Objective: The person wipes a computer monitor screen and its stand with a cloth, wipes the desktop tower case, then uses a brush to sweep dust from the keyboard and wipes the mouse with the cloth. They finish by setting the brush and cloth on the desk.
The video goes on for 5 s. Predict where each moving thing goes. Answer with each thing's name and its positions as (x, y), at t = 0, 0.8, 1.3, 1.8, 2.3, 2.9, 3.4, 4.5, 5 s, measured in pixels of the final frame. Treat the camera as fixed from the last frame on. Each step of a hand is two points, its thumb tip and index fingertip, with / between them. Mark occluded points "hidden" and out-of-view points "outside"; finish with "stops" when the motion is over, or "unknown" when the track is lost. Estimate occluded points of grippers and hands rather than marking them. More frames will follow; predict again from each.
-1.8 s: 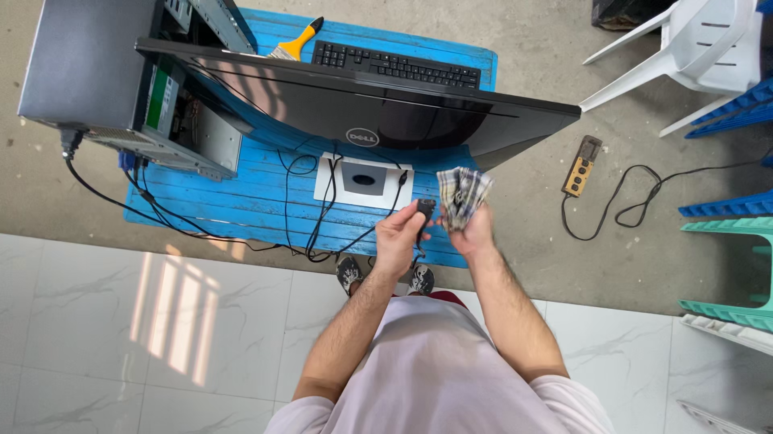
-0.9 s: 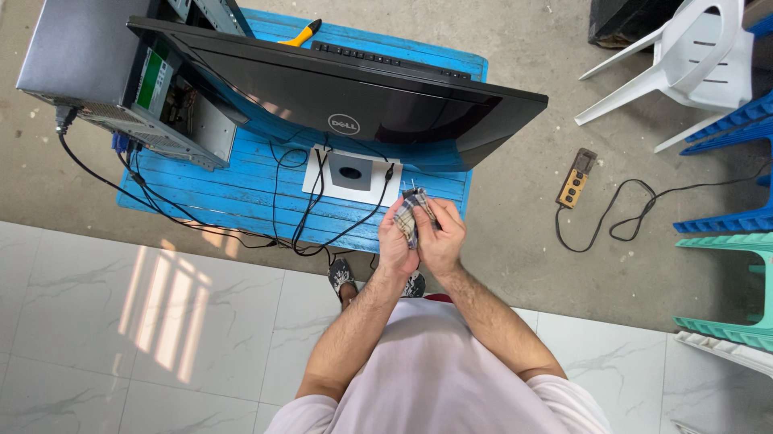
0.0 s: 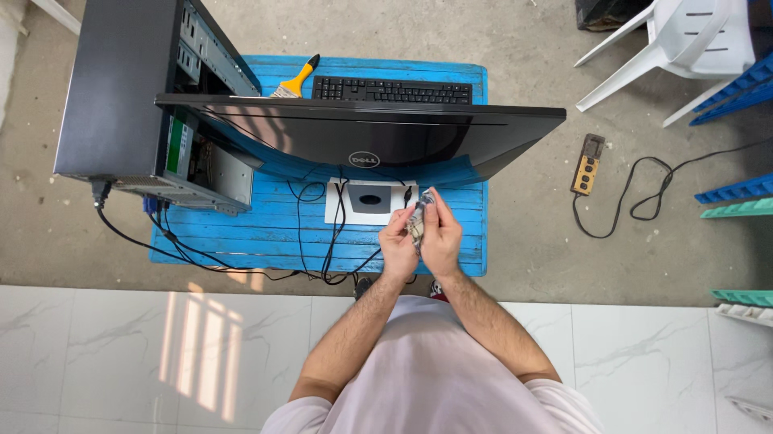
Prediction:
plaid cloth: (419, 217) (413, 203) (424, 202) (434, 196) (424, 202) (413, 195) (421, 193) (436, 201) (431, 193)
black power cable with plug: (417, 210) (409, 213) (408, 225) (404, 226) (413, 223) (404, 205) (409, 194) (428, 217) (411, 215)
left hand: (421, 222)/(418, 203) (410, 233)/(416, 215) (411, 232)/(403, 218) (410, 231)/(405, 217) (413, 226)/(414, 213) (402, 212)/(402, 198) (409, 202)/(408, 191) (427, 228)/(423, 215) (406, 223)/(416, 215)
right hand: (432, 206)/(430, 193) (419, 203)/(414, 206) (446, 182)/(424, 194) (449, 188)/(431, 186) (435, 177)/(420, 182) (421, 189)/(410, 197) (423, 195)/(418, 199) (440, 201)/(434, 209) (461, 192)/(435, 190)

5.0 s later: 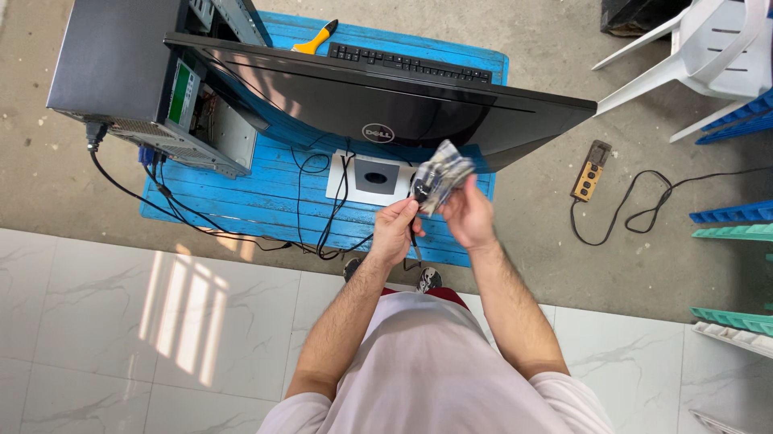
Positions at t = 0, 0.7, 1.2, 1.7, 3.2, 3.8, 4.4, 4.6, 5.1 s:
plaid cloth: (442, 176) (412, 186) (405, 254) (446, 222) (392, 95) (432, 83) (486, 89) (295, 64) (521, 94)
black power cable with plug: (419, 197) (412, 166) (317, 177) (347, 205) (326, 224) stops
left hand: (412, 205)/(422, 198) (396, 175)/(401, 157) (281, 160)/(295, 147) (295, 205)/(300, 207) (313, 68)/(312, 52) (308, 56)/(311, 44) (211, 36)/(215, 24) (192, 43)/(200, 20) (186, 38)/(218, 31)
right hand: (473, 178)/(446, 174) (410, 200)/(403, 196) (407, 253)/(407, 251) (449, 210)/(450, 216) (356, 131)/(393, 91) (398, 128)/(441, 76) (447, 107)/(500, 71) (251, 107)/(296, 52) (487, 105)/(531, 81)

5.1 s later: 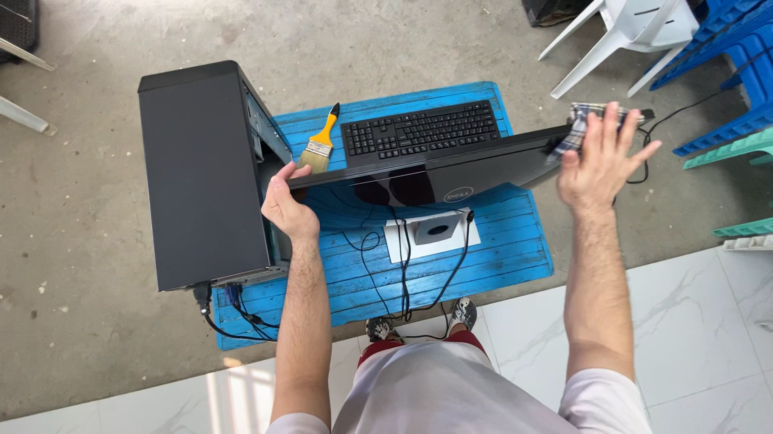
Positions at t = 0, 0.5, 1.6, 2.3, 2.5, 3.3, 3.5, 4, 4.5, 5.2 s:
plaid cloth: (588, 125) (320, 179) (502, 194) (349, 217) (343, 215) (449, 181) (445, 197) (502, 181) (459, 217) (459, 177)
left hand: (273, 179)/(293, 162) (274, 179)/(286, 162) (272, 184)/(292, 164) (280, 182)/(299, 162) (279, 181)/(297, 161) (266, 182)/(283, 159) (265, 185)/(268, 160) (461, 177)/(451, 139) (458, 176)/(448, 147) (463, 184)/(452, 149)
right hand: (564, 144)/(586, 110) (301, 239)/(307, 178) (468, 208)/(517, 187) (345, 248)/(332, 221) (344, 243)/(330, 219) (437, 219)/(433, 190) (434, 235)/(429, 200) (478, 199)/(517, 176) (479, 219)/(471, 207) (430, 205)/(439, 177)

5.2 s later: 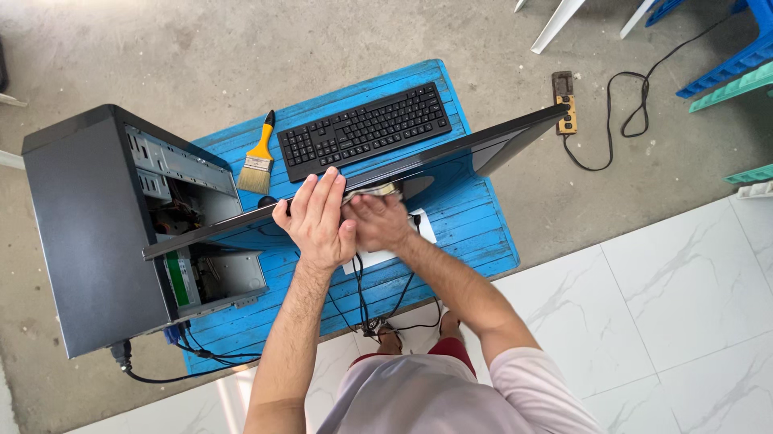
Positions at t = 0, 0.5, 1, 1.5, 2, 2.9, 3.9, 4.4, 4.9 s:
plaid cloth: (374, 192) (385, 202) (435, 199) (478, 118) (548, 104) (524, 153) (447, 133) (290, 202) (245, 217)
left hand: (349, 216)/(338, 174) (350, 207)/(339, 172) (349, 208)/(339, 173) (350, 201)/(339, 167) (368, 190)/(345, 167) (496, 155)/(480, 119) (430, 190)/(434, 158) (277, 220)/(272, 193) (245, 233)/(229, 211)
right hand: (350, 225)/(348, 197) (351, 236)/(378, 195) (411, 222)/(445, 190) (432, 173)/(463, 118) (533, 138)/(567, 108) (551, 174)/(515, 127) (444, 176)/(438, 156) (304, 205)/(297, 188) (268, 217)/(249, 210)

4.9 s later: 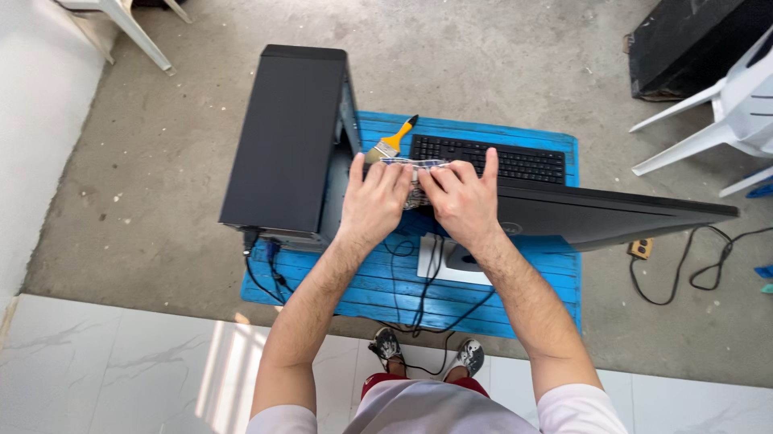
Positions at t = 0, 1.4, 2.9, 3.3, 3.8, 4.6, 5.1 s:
plaid cloth: (415, 177) (398, 168) (434, 179) (389, 181) (446, 259) (425, 259) (353, 226)
left hand: (407, 189)/(407, 166) (390, 178)/(392, 167) (424, 185)/(427, 175) (367, 194)/(368, 187) (428, 268)/(428, 258) (393, 261)/(408, 254) (373, 236)/(368, 223)
right hand: (432, 186)/(422, 173) (411, 185)/(409, 170) (454, 190)/(447, 177) (403, 199)/(414, 179) (440, 278)/(444, 276) (460, 254)/(453, 256) (446, 216)/(466, 180)

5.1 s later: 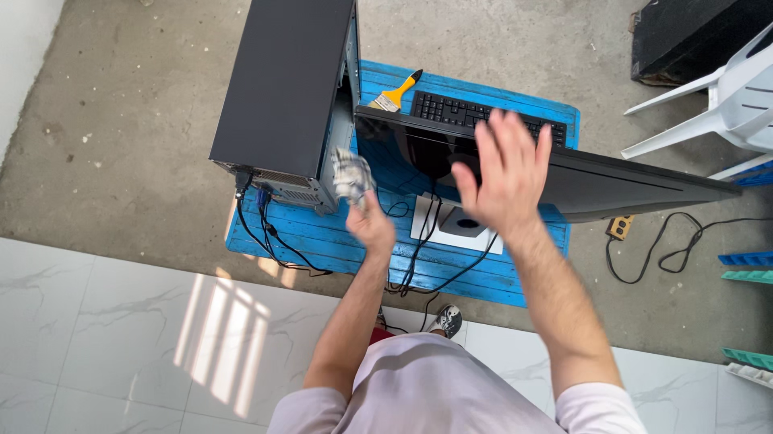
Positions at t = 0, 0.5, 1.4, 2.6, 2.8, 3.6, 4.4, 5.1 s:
plaid cloth: (351, 176) (395, 185) (399, 156) (420, 158) (368, 138) (381, 191) (393, 168) (395, 143)
left hand: (372, 188)/(367, 174) (428, 190)/(390, 178) (427, 178)/(391, 153) (456, 177)/(434, 154) (399, 146)/(359, 133) (386, 178)/(374, 182) (428, 179)/(401, 152) (440, 175)/(412, 139)
right hand: (456, 166)/(482, 128) (435, 145)/(446, 109) (439, 141)/(446, 105) (437, 135)/(442, 100) (438, 135)/(444, 101) (435, 138)/(442, 104) stops

